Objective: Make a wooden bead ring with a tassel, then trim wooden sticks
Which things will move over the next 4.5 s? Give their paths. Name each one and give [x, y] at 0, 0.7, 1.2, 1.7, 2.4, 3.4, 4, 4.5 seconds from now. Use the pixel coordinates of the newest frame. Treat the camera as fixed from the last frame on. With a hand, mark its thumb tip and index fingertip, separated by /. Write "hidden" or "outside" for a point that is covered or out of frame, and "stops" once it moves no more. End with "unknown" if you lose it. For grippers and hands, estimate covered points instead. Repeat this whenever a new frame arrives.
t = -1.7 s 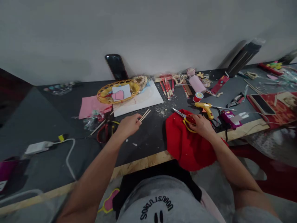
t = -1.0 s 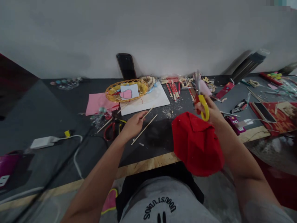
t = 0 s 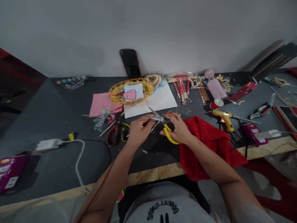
left hand: [154, 119]/[157, 121] [152, 123]/[157, 127] [153, 123]/[157, 130] [154, 122]/[157, 123] [155, 124]/[158, 127] [154, 123]/[157, 123] [156, 125]/[157, 125] [156, 124]/[157, 127]
right hand: [160, 133]/[162, 117] [157, 138]/[156, 119] [157, 138]/[158, 120] [158, 136]/[159, 120] [158, 137]/[159, 121] [158, 135]/[160, 120] [157, 138]/[159, 121] [158, 137]/[159, 124]

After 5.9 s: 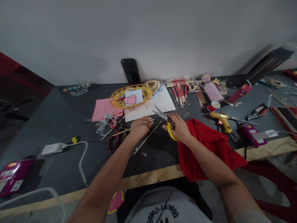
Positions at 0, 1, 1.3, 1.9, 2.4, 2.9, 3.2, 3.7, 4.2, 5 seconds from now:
yellow and red handled scissors: [168, 121] [165, 126] [164, 127] [164, 128] [163, 129] [164, 128] [163, 129] [164, 128] [163, 129] [167, 126]
thin wooden stick: [131, 129] [145, 127] hidden hidden hidden hidden hidden hidden hidden [143, 130]
left hand: [152, 122]/[151, 124] [156, 123]/[157, 123] [155, 123]/[157, 124] [154, 125]/[157, 127] [155, 126]/[157, 131] [156, 126]/[159, 127] [156, 126]/[159, 129] stops
right hand: [162, 127]/[164, 117] [158, 135]/[161, 121] [157, 137]/[159, 121] [157, 137]/[159, 121] [157, 137]/[159, 123] [157, 138]/[159, 122] [157, 138]/[159, 123] [157, 138]/[158, 122] [156, 139]/[158, 124] [160, 135]/[161, 122]

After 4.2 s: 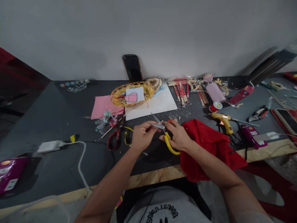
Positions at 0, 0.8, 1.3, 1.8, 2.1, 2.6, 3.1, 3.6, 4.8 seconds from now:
yellow and red handled scissors: [165, 129] [169, 125] [174, 124] [171, 120] [160, 121] [166, 115] [167, 127] stops
thin wooden stick: hidden [145, 129] [143, 135] [130, 139] [132, 142] [140, 127] [146, 126] hidden hidden
left hand: [158, 126]/[160, 128] [157, 125]/[159, 128] [161, 130]/[164, 131] [153, 130]/[152, 131] [157, 135]/[155, 136] [148, 124]/[152, 123] [157, 123]/[158, 123] [158, 125]/[159, 127] [159, 126]/[161, 128]
right hand: [158, 138]/[160, 124] [162, 135]/[163, 121] [164, 132]/[167, 122] [170, 124]/[168, 116] [163, 123]/[159, 117] [165, 121]/[163, 114] [160, 135]/[163, 122] stops

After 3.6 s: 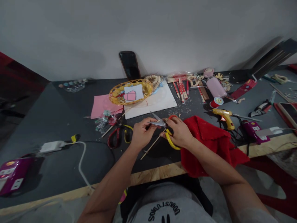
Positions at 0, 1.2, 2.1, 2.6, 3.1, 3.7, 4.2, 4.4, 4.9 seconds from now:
yellow and red handled scissors: [166, 126] [167, 126] [167, 125] [167, 127] [166, 128] [174, 120] [175, 118] [175, 117] [170, 123]
thin wooden stick: hidden hidden hidden hidden hidden [134, 132] [120, 140] [123, 139] [147, 129]
left hand: [157, 123]/[159, 124] [159, 123]/[160, 125] [158, 123]/[160, 125] [159, 126]/[160, 129] [159, 124]/[159, 128] [152, 121]/[152, 121] [143, 132]/[147, 130] [144, 135]/[146, 136] [159, 122]/[157, 120]
right hand: [160, 135]/[162, 120] [161, 134]/[163, 120] [161, 134]/[163, 119] [160, 137]/[161, 121] [160, 137]/[161, 124] [168, 125]/[170, 113] [168, 122]/[170, 112] [168, 122]/[170, 113] [164, 130]/[165, 117]

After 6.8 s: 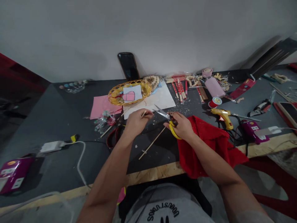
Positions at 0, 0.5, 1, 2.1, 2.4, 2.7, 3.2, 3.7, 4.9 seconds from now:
thin wooden stick: [138, 120] [141, 119] [141, 120] [141, 122] [134, 131] [134, 131] [137, 121] [145, 124] [145, 125]
left hand: [151, 116]/[153, 116] [154, 118]/[154, 117] [153, 118]/[153, 118] [155, 119]/[155, 120] [151, 123]/[152, 123] [150, 123]/[152, 123] [152, 117]/[154, 115] [158, 119]/[158, 120] [157, 119]/[156, 118]
right hand: [164, 124]/[167, 115] [161, 129]/[163, 118] [160, 129]/[162, 119] [161, 128]/[164, 120] [165, 123]/[168, 115] [165, 123]/[167, 115] [162, 127]/[165, 116] [160, 131]/[163, 117] [160, 130]/[162, 118]

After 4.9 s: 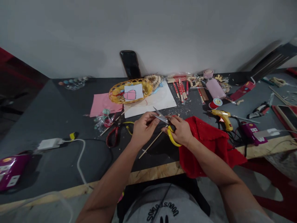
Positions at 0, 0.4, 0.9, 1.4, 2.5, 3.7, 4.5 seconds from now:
left hand: [159, 118]/[158, 117] [161, 121]/[160, 121] [160, 122]/[161, 123] [159, 127]/[160, 128] [161, 122]/[160, 123] [160, 124]/[161, 125] [160, 122]/[161, 122]

